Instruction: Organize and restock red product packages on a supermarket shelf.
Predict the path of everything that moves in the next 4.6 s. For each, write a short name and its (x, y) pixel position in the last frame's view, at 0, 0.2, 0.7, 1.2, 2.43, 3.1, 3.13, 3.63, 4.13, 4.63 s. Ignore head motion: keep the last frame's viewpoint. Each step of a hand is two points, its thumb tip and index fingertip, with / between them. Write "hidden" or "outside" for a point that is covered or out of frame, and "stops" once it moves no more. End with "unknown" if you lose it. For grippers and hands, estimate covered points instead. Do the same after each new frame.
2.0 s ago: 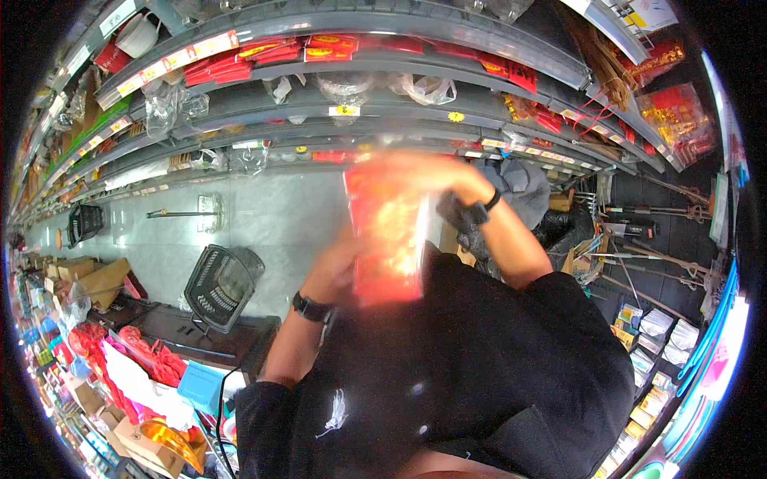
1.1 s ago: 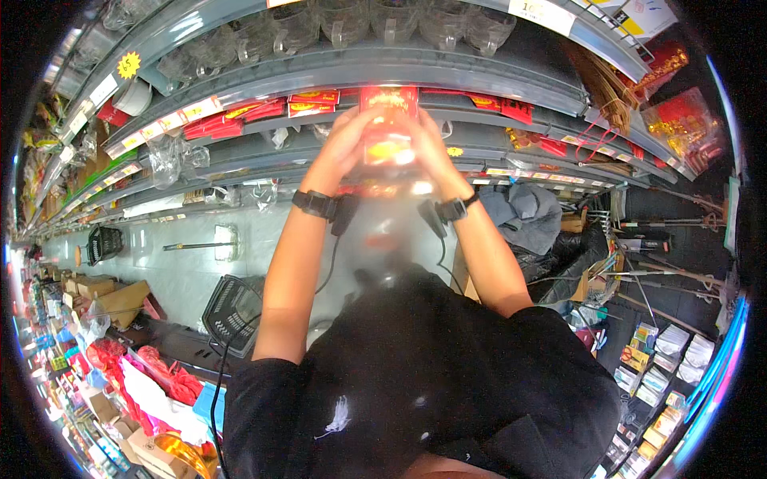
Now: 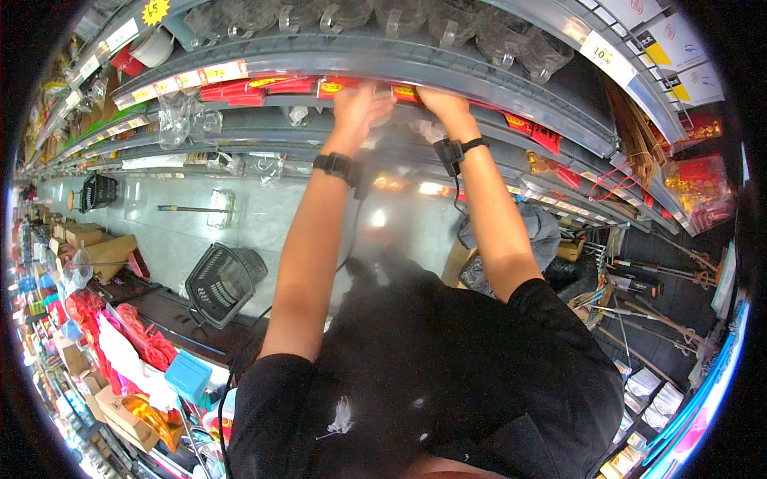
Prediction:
stack of red envelope packs: (401, 92) (403, 92) (393, 90) hidden (443, 78) hidden hidden hidden hidden hidden
red envelope pack with yellow label: (377, 233) (377, 233) (377, 233) (377, 233) (338, 237) (423, 151) (423, 149) (437, 142) (434, 115) hidden
left hand: (374, 73)/(378, 84) (369, 73)/(373, 78) (347, 81)/(354, 90) (352, 259)/(357, 263) (346, 251)/(350, 247) (424, 163)/(426, 144) (424, 158)/(425, 139) (442, 136)/(437, 116) (438, 89)/(424, 77) (456, 95)/(448, 79)
right hand: (416, 69)/(424, 70) (418, 69)/(424, 71) (422, 83)/(429, 89) (398, 239)/(400, 229) (351, 259)/(361, 238) (467, 93)/(485, 90) (466, 88)/(482, 84) (465, 75)/(463, 72) (469, 89)/(463, 91) (462, 84)/(467, 76)

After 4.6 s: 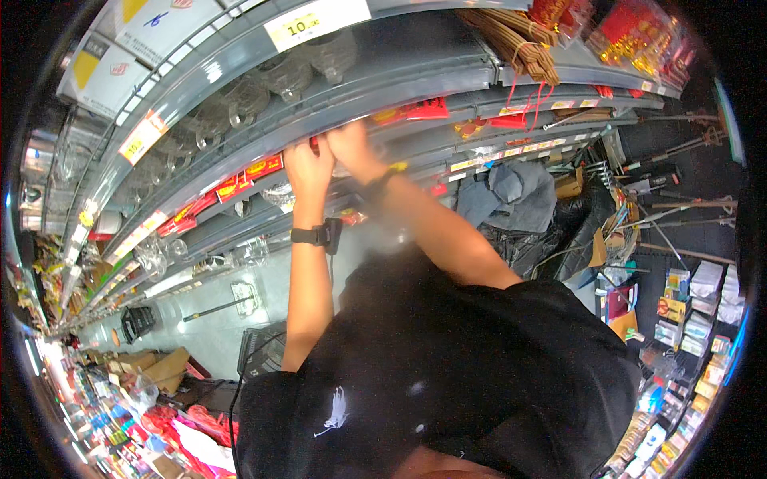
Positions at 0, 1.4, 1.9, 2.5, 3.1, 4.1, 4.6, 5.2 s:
bundle of shiny red and gold packets: (413, 111) (397, 115) (417, 118) (434, 141) (417, 182) (334, 153) (305, 149) (302, 148)
left hand: (322, 129)/(310, 119) (332, 116)/(319, 109) (355, 103)/(348, 96) (400, 117)/(394, 108) (414, 202)/(399, 172) (333, 137)/(333, 128) (326, 170)/(313, 156) (333, 170)/(323, 158)
right hand: (325, 114)/(327, 103) (413, 65)/(408, 63) (435, 81)/(429, 75) (445, 132)/(443, 116) (432, 152)/(435, 131) (350, 139)/(345, 130) (326, 129)/(326, 119) unknown

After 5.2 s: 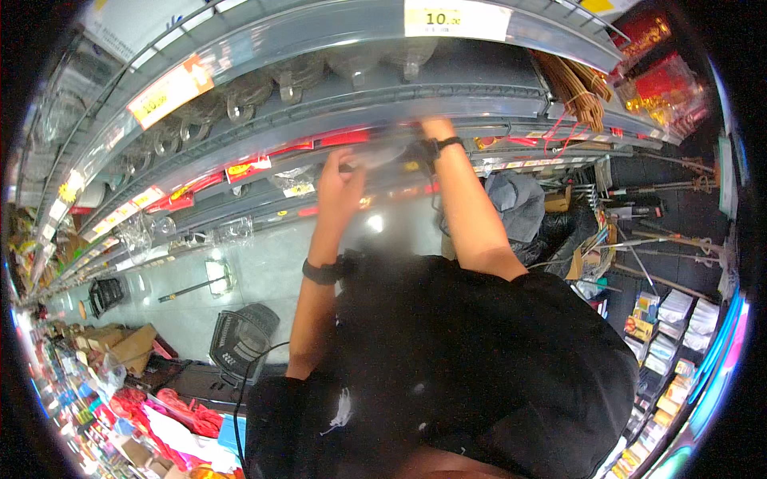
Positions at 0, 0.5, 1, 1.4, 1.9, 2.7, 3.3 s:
red and gold envelope pack: hidden hidden (428, 137) (434, 168) (385, 145) (355, 111) hidden
left hand: (358, 163)/(348, 148) (364, 166)/(356, 150) (381, 158)/(380, 151) (423, 145)/(425, 137) (372, 130)/(373, 122) (299, 257)/(304, 244) unknown

